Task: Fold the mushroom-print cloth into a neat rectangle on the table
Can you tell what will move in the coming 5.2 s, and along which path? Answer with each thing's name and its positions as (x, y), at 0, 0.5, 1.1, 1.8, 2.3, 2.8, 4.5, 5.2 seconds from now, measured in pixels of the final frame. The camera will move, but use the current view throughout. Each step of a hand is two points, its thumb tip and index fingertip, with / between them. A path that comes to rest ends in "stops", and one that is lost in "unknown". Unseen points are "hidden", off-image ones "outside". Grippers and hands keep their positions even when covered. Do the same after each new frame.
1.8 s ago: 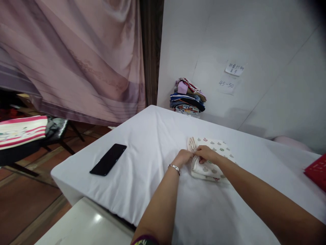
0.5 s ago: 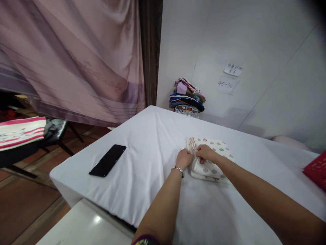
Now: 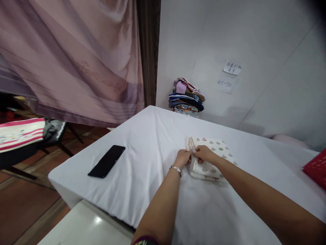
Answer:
white mushroom-print cloth: (211, 159) (212, 157) (213, 157) (212, 158) (214, 157) (216, 159) (221, 162) (218, 159)
left hand: (193, 152)/(192, 157) (193, 152)/(192, 156) (196, 149)/(192, 156) (196, 153)/(192, 155) (197, 151)/(195, 152) (196, 157)/(194, 158) (199, 160)/(196, 161) (194, 160)/(192, 157)
right hand: (193, 156)/(195, 154) (198, 156)/(196, 154) (197, 156)/(192, 153) (233, 180)/(226, 166) (239, 176)/(236, 165) (243, 177)/(240, 167) (204, 182)/(197, 185) (211, 159)/(204, 157)

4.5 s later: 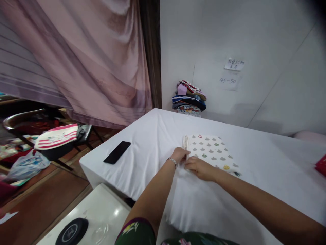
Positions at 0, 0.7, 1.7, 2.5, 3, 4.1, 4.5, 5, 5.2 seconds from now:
right hand: (190, 169)/(184, 172) (200, 152)/(195, 150) (189, 138)/(188, 137) (185, 140)/(184, 136) (197, 143)/(198, 137) (200, 144)/(201, 138) (204, 143)/(205, 138) (212, 143)/(212, 140) (224, 147)/(226, 145)

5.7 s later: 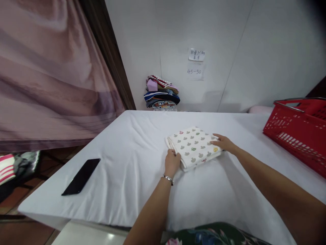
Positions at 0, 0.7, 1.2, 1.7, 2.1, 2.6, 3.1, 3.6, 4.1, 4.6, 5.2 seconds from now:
white mushroom-print cloth: (195, 146) (196, 148) (201, 148) stops
left hand: (177, 154)/(175, 152) (172, 140)/(166, 139) (180, 153)/(177, 157) (182, 161)/(184, 156) (181, 160)/(183, 156) (182, 160)/(185, 155) (182, 159)/(184, 156) (196, 158)/(198, 155) (196, 157)/(198, 159) (196, 161)/(197, 161) (194, 160)/(195, 161)
right hand: (210, 143)/(212, 136) (215, 145)/(218, 142) (209, 131)/(211, 125) (225, 157)/(222, 152) (225, 164)/(223, 158) (224, 165)/(222, 158) (225, 164)/(222, 162) (223, 163)/(220, 158) (225, 163)/(221, 161) (224, 167)/(220, 163) (224, 166)/(220, 162)

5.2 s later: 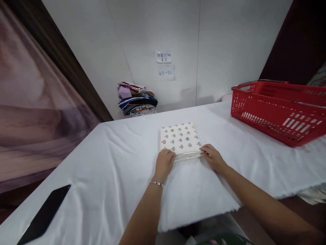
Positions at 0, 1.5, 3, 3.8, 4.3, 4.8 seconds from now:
left hand: (175, 156)/(176, 155) (173, 157)/(175, 156) (157, 161)/(161, 157) (172, 152)/(171, 144) (172, 153)/(171, 145) (173, 143)/(167, 137)
right hand: (203, 153)/(199, 150) (199, 156)/(193, 154) (200, 158)/(192, 155) (179, 138)/(177, 132) (183, 135)/(186, 130) (183, 136)/(186, 131)

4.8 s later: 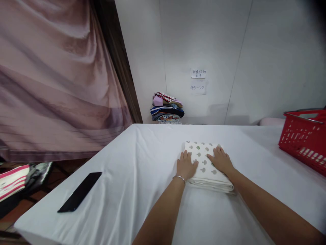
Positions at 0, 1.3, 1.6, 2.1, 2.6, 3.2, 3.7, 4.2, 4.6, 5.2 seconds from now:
white mushroom-print cloth: (205, 165) (206, 164) (206, 163) (211, 162) (210, 159) (211, 160) (210, 159) (208, 162) (205, 162) (206, 162)
left hand: (197, 161)/(191, 152) (186, 159)/(182, 156) (198, 175)/(191, 169) (181, 158)/(179, 151) (182, 158)/(183, 150) (178, 153)/(182, 149) (179, 152)/(182, 147) (199, 161)/(195, 151) unknown

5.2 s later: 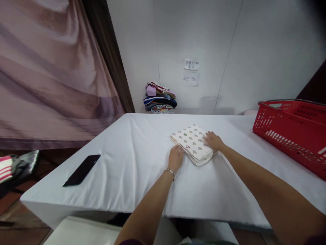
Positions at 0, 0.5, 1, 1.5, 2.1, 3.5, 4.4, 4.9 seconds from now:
left hand: (182, 151)/(183, 147) (185, 153)/(186, 155) (186, 152)/(185, 152) (184, 152)/(185, 151) (185, 153)/(186, 149) (178, 140)/(174, 139) unknown
right hand: (204, 139)/(204, 135) (193, 156)/(191, 154) (195, 154)/(192, 154) (194, 158)/(191, 154) stops

